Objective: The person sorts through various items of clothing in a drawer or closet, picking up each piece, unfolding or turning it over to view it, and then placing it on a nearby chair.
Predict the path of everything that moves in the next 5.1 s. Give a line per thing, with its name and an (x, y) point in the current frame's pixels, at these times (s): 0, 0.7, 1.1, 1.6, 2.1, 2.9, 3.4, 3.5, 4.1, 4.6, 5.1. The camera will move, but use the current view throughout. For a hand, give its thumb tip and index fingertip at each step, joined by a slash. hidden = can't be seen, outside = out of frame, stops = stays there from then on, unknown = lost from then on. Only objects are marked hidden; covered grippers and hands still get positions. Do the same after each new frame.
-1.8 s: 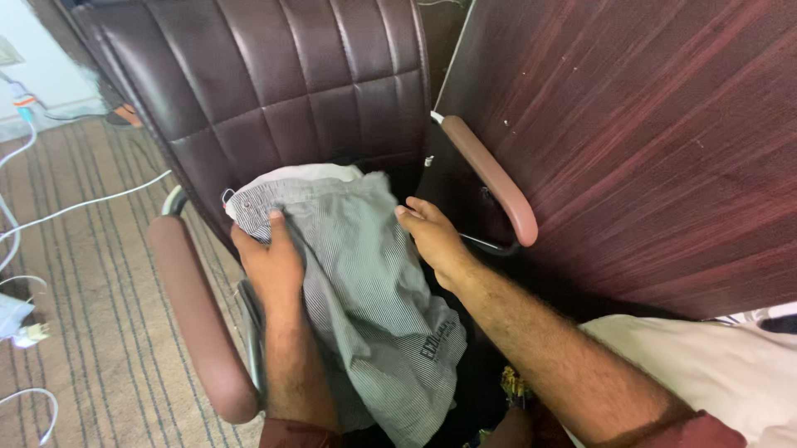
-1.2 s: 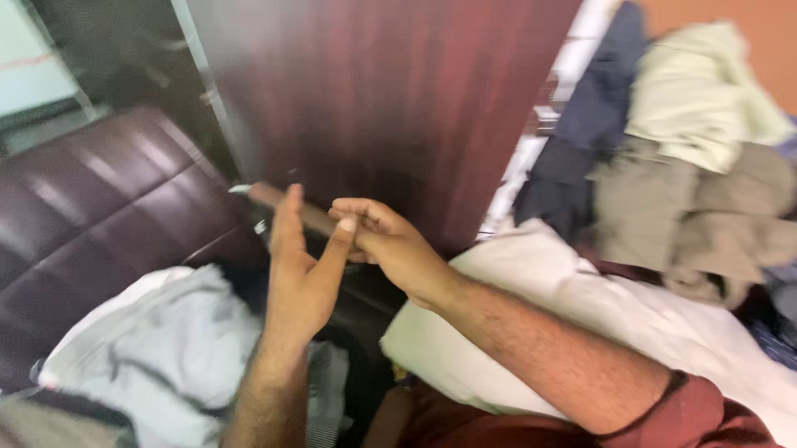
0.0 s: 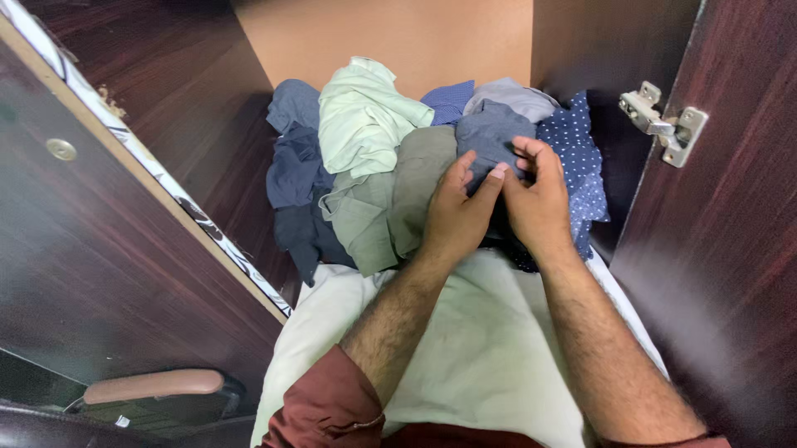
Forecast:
dark grey shorts: (494, 149) (496, 152) (465, 210) (366, 243) (417, 268) (438, 259) (408, 263) (402, 264) (414, 278) stops
left hand: (496, 174)/(470, 155) (488, 201)/(495, 187) (415, 209)/(416, 192) (340, 222)/(329, 199) (389, 247)/(368, 219) (443, 295)/(422, 294) (375, 255)/(373, 248) (371, 253)/(367, 250) (283, 242)/(302, 234) (216, 208)/(237, 204) (247, 209)/(269, 209)
right hand: (503, 170)/(516, 141) (506, 166)/(516, 151) (501, 185)/(491, 176) (456, 220)/(454, 197) (429, 249)/(423, 230) (496, 210)/(459, 206) (429, 252)/(466, 214) (413, 273)/(441, 232) (510, 227)/(495, 224) (564, 164)/(537, 161) (535, 174)/(511, 171)

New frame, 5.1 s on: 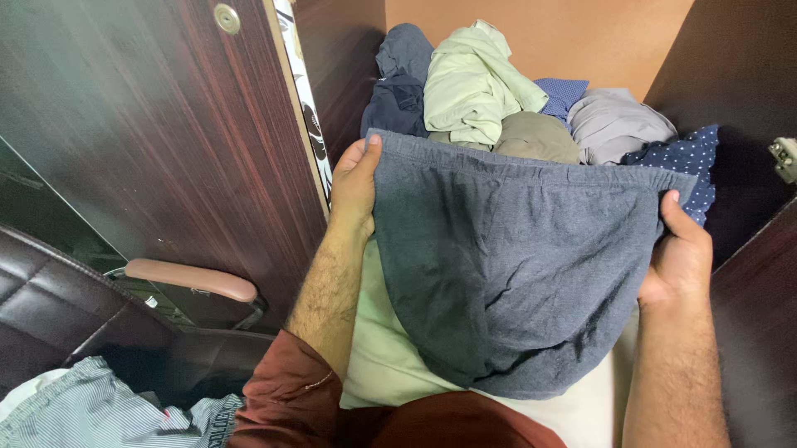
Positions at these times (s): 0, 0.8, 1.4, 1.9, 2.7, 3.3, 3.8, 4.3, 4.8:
dark grey shorts: (504, 261) (504, 265) (512, 260) (551, 263) (519, 255) (505, 265) (491, 246) (437, 225) (272, 254)
left hand: (372, 140)/(390, 147) (376, 147)/(393, 154) (415, 141)/(427, 147) (495, 179)/(499, 176) (463, 166)/(481, 159) (443, 177)/(449, 170) (407, 164)/(426, 155) (312, 168)/(333, 155) (54, 243)/(89, 211)
right hand: (672, 192)/(640, 183) (664, 195)/(635, 185) (639, 191)/(610, 181) (608, 218)/(602, 190) (611, 185)/(585, 168) (562, 233)/(575, 192) (567, 198)/(589, 143) (498, 186)/(493, 134) (277, 186)/(251, 146)

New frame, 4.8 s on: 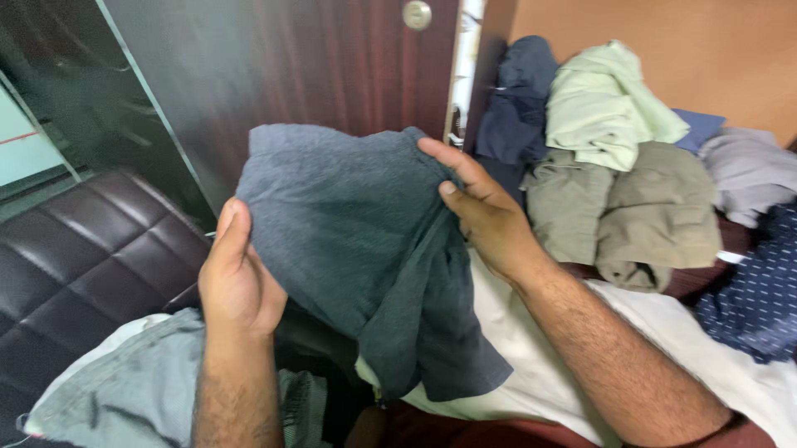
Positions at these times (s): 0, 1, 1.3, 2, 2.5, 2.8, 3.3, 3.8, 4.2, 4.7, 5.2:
dark grey shorts: (367, 249) (81, 372) (390, 341) stops
navy polka-dot garment: (757, 286) (757, 286) (757, 286) (757, 286) (757, 286) outside (791, 262) (673, 294) (681, 259) (662, 327) (662, 324)
left hand: (238, 206)/(261, 182) (23, 403)/(17, 392) (93, 361)/(26, 378) (523, 203)/(500, 162) (759, 229)/(725, 194) (795, 243)/(764, 225) (796, 254)/(770, 236) (701, 271)/(670, 229) (657, 269)/(643, 219) (636, 251)/(606, 207) (670, 282)/(638, 268)
right hand: (441, 187)/(421, 145) (174, 332)/(143, 290) (226, 314)/(215, 269) (536, 213)/(519, 164) (796, 247)/outside (765, 261)/outside outside (704, 278)/(727, 231) (662, 291)/(702, 255) (761, 306)/(731, 286) (708, 301)/(743, 260)

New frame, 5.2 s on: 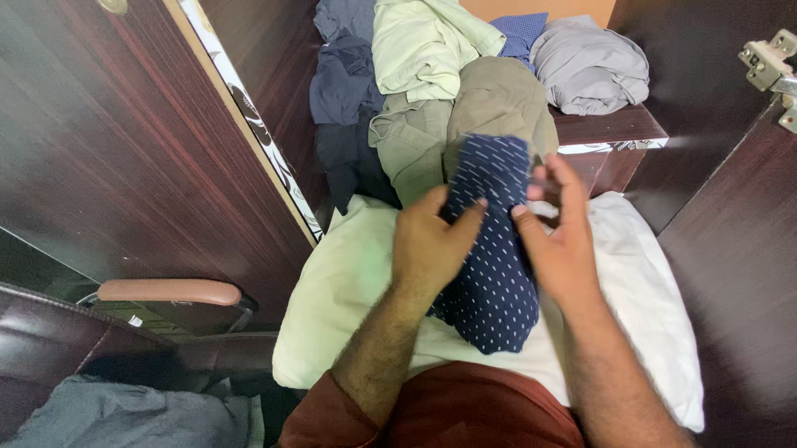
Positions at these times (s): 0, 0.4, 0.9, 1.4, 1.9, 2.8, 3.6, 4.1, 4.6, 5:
navy polka-dot garment: (492, 249) (499, 238) (516, 233) (523, 229) (519, 227) (500, 242) (451, 227) (459, 225) (477, 242) (477, 244)
left hand: (484, 206)/(462, 198) (485, 216)/(486, 191) (488, 239)/(480, 198) (455, 221)/(460, 190) (499, 275)/(504, 277) (477, 223)/(477, 211) (261, 177)/(275, 177) (254, 171)/(268, 164) (474, 255)/(447, 211) (491, 280)/(451, 207)
right hand: (520, 212)/(542, 158) (480, 239)/(491, 197) (550, 201)/(527, 192) (593, 191)/(553, 174) (597, 195)/(554, 186) (532, 256)/(521, 191) (655, 150)/(620, 140) (658, 139)/(619, 133) (478, 281)/(463, 244) (511, 310)/(485, 230)

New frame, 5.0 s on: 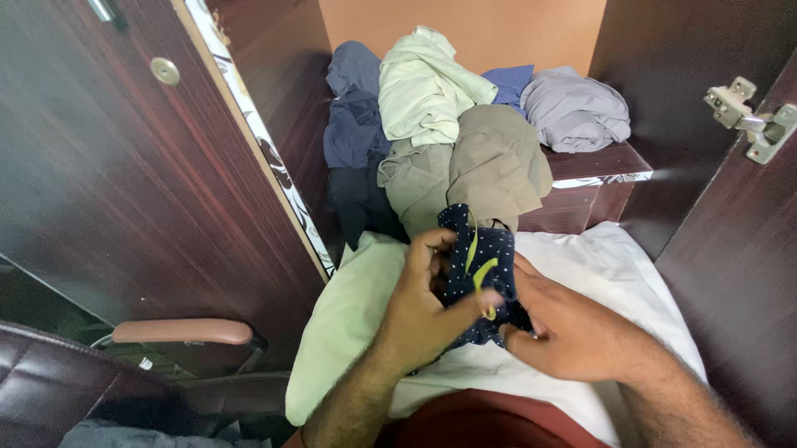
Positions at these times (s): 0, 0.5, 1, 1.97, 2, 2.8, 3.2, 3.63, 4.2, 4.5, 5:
navy polka-dot garment: (476, 276) (499, 232) (512, 224) (487, 253) (485, 247) (474, 237) (467, 240) (395, 234) outside outside outside
left hand: (490, 308)/(451, 243) (479, 141)/(494, 127) (516, 171)/(493, 135) (435, 161)/(440, 150) (432, 160)/(436, 150) (393, 171)/(394, 147) (381, 175)/(381, 155) (300, 189)/(305, 157) outside outside outside
right hand: (510, 337)/(483, 264) (509, 178)/(510, 136) (528, 151)/(538, 114) (521, 205)/(497, 203) (527, 200)/(503, 196) (594, 152)/(543, 141) (588, 149)/(523, 137) (458, 173)/(436, 135) (121, 272)/(80, 244) outside outside

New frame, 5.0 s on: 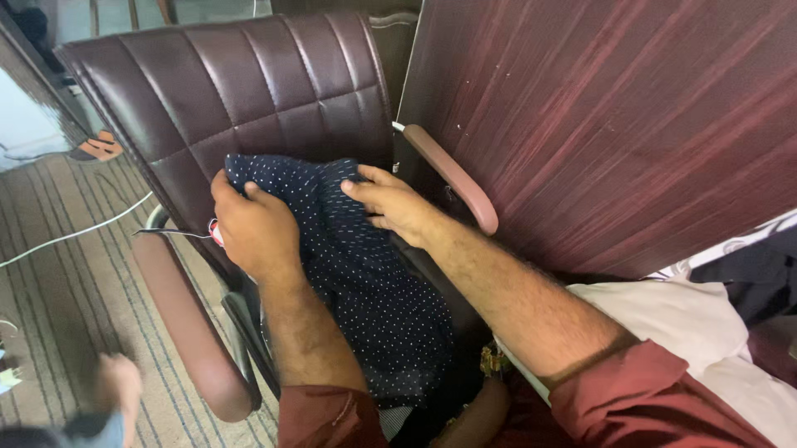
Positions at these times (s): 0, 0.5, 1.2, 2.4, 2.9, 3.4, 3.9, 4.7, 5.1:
navy polka-dot garment: (349, 274) (339, 289) stops
left hand: (252, 185)/(229, 170) (391, 146)/(356, 116) outside outside outside outside outside outside outside
right hand: (352, 192)/(358, 177) (586, 138)/(475, 142) outside outside outside outside outside outside outside

